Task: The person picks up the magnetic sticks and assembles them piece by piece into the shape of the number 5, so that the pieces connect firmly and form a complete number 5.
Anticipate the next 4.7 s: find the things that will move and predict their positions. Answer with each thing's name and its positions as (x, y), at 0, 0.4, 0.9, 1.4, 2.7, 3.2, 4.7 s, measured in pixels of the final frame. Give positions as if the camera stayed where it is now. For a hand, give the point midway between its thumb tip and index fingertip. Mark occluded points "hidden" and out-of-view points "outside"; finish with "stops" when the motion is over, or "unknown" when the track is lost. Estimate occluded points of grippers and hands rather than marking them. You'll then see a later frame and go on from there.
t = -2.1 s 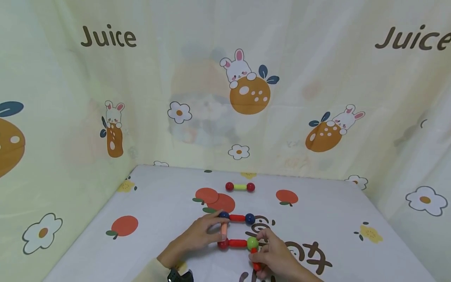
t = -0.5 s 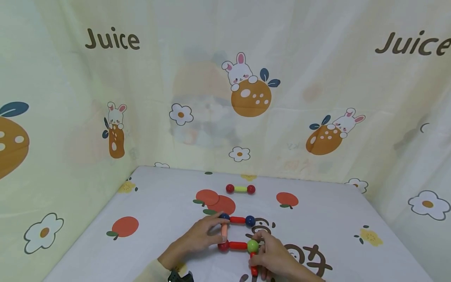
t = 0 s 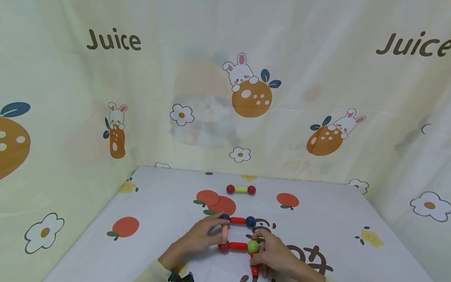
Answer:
red magnetic ball: (252, 190) (252, 190) (252, 190) (252, 190) (250, 198) (253, 200) (253, 213)
lime green magnetic stick: (241, 190) (241, 190) (241, 190) (241, 190) (241, 198) stops
right hand: (257, 247) (256, 241) (265, 216) (261, 195) (252, 198) (254, 199) (254, 213)

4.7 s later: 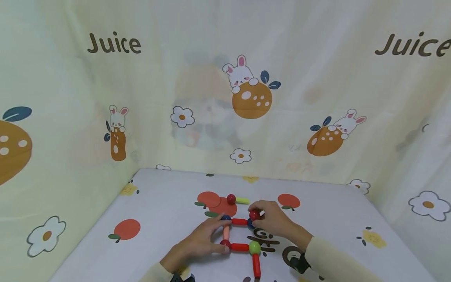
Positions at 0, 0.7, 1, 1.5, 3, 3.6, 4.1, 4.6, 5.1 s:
red magnetic ball: (254, 215) (253, 232) (255, 250) (253, 273) (259, 279) stops
right hand: (255, 214) (254, 229) (255, 248) (255, 271) (256, 276) (255, 274) (257, 271) (260, 268) (261, 265)

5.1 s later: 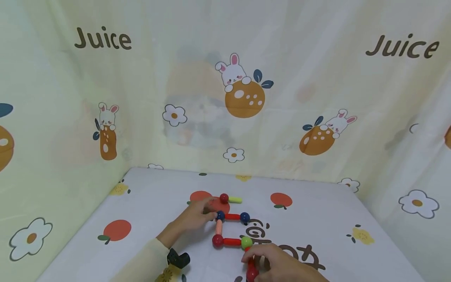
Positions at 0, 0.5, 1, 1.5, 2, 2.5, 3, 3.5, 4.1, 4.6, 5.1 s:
lime green magnetic stick: (235, 200) (235, 200) (235, 200) (236, 201) (235, 200) (234, 196) (231, 191) (224, 188) (224, 198) (221, 221) (224, 243)
left hand: (226, 204) (232, 193) (241, 193) (241, 198) (241, 199) (241, 197) (238, 191) (231, 188) (229, 198) (227, 221) (230, 241)
right hand: (253, 264) (254, 247) (253, 247) (253, 248) (254, 249) (254, 251) stops

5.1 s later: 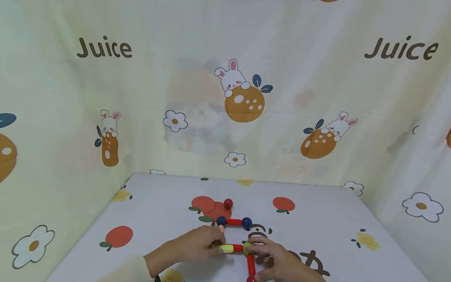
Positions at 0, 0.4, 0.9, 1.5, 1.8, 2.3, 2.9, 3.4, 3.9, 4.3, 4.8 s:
lime green magnetic stick: (225, 248) (227, 258) (232, 275) (234, 278) stops
left hand: (231, 247) (233, 257) (240, 272) (244, 278) (245, 279) (245, 279) (241, 236) (235, 215) (234, 202) (233, 198) (235, 198)

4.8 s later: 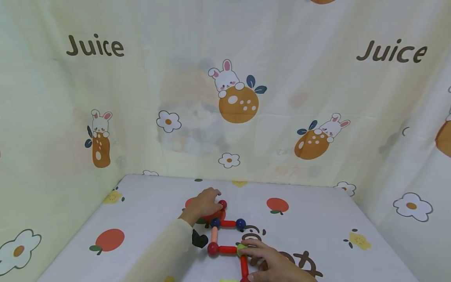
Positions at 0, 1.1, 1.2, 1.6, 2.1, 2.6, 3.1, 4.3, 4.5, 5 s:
red magnetic ball: (223, 204) (223, 205) (223, 206) (220, 205) (216, 204) (206, 209) (209, 228) (213, 276) (212, 278) (211, 281)
left hand: (229, 199) (233, 203) (232, 203) (229, 204) (226, 203) (217, 208) (220, 226) (225, 272) (226, 276) (228, 279)

